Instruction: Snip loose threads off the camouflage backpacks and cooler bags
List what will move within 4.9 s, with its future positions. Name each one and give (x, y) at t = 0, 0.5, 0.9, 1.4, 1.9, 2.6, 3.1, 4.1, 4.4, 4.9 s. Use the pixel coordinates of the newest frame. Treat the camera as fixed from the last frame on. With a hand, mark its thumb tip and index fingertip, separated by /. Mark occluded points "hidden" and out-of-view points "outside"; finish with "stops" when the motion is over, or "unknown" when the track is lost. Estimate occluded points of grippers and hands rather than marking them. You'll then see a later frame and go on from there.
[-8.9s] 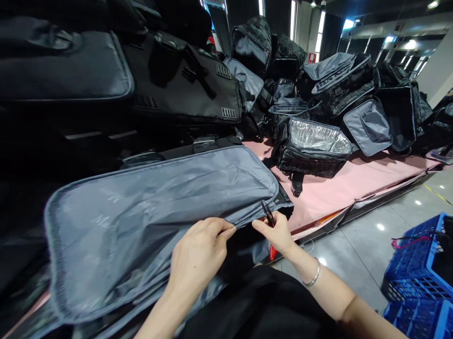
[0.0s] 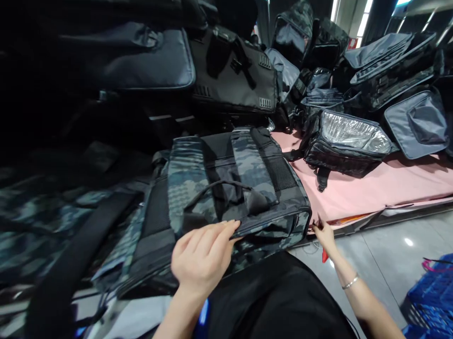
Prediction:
camouflage backpack: (223, 198) (199, 197) (198, 200) (200, 203) (218, 196) (221, 183) (219, 191) stops
red-handled thread snips: (322, 245) (277, 249) (271, 247) (276, 241) (302, 209) (286, 202) (300, 219) (227, 253) stops
left hand: (231, 230)/(237, 223) (147, 285)/(134, 284) (201, 263)/(202, 270) (230, 267)/(244, 265) (225, 303)/(219, 313) (158, 234)/(143, 212) (186, 276)/(200, 277) (221, 269)/(221, 260) (220, 269)/(221, 266) (221, 270)/(222, 269)
right hand: (313, 223)/(317, 228) (266, 252)/(270, 235) (260, 246)/(264, 245) (270, 237)/(269, 235) (295, 207)/(295, 205) (277, 196)/(274, 201) (291, 207)/(296, 202) (228, 251)/(224, 256) stops

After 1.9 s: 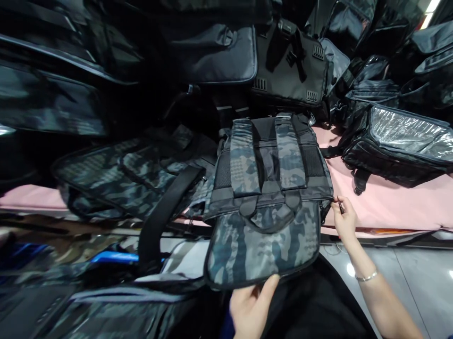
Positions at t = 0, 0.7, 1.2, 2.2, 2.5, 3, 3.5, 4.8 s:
camouflage backpack: (268, 179) (274, 168) (270, 175) (268, 175) stops
red-handled thread snips: (340, 207) (330, 197) (341, 217) (274, 231) (276, 231) (275, 231) (281, 225) (320, 235)
left hand: (271, 273)/(265, 279) (226, 201)/(217, 181) (243, 240)/(250, 244) (269, 243)/(267, 236) (268, 243)/(267, 240) (269, 244)/(268, 243) (263, 244)/(255, 237) (289, 233)/(286, 228)
right hand: (333, 204)/(333, 201) (322, 189)/(317, 193) (334, 203)/(337, 198) (275, 230)/(272, 233) (276, 233)/(271, 232) (275, 232)/(269, 233) (278, 227)/(274, 223) (311, 238)/(314, 231)

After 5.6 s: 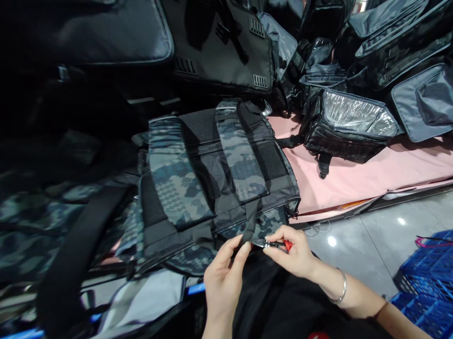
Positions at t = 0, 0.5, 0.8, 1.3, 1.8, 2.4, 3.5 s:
red-handled thread snips: (275, 245) (277, 237) (275, 238) (273, 237) (275, 238) (270, 236) (277, 234)
left hand: (247, 247)/(244, 237) (246, 245)/(243, 236) (247, 246)/(243, 238) (248, 246)/(245, 237) (249, 247)/(246, 238) (256, 250)/(257, 249) (241, 256)/(240, 246)
right hand: (265, 251)/(268, 246) (267, 245)/(272, 235) (265, 246)/(269, 237) (263, 246)/(268, 235) (265, 246)/(268, 239) (252, 234)/(263, 242) (268, 238)/(269, 233)

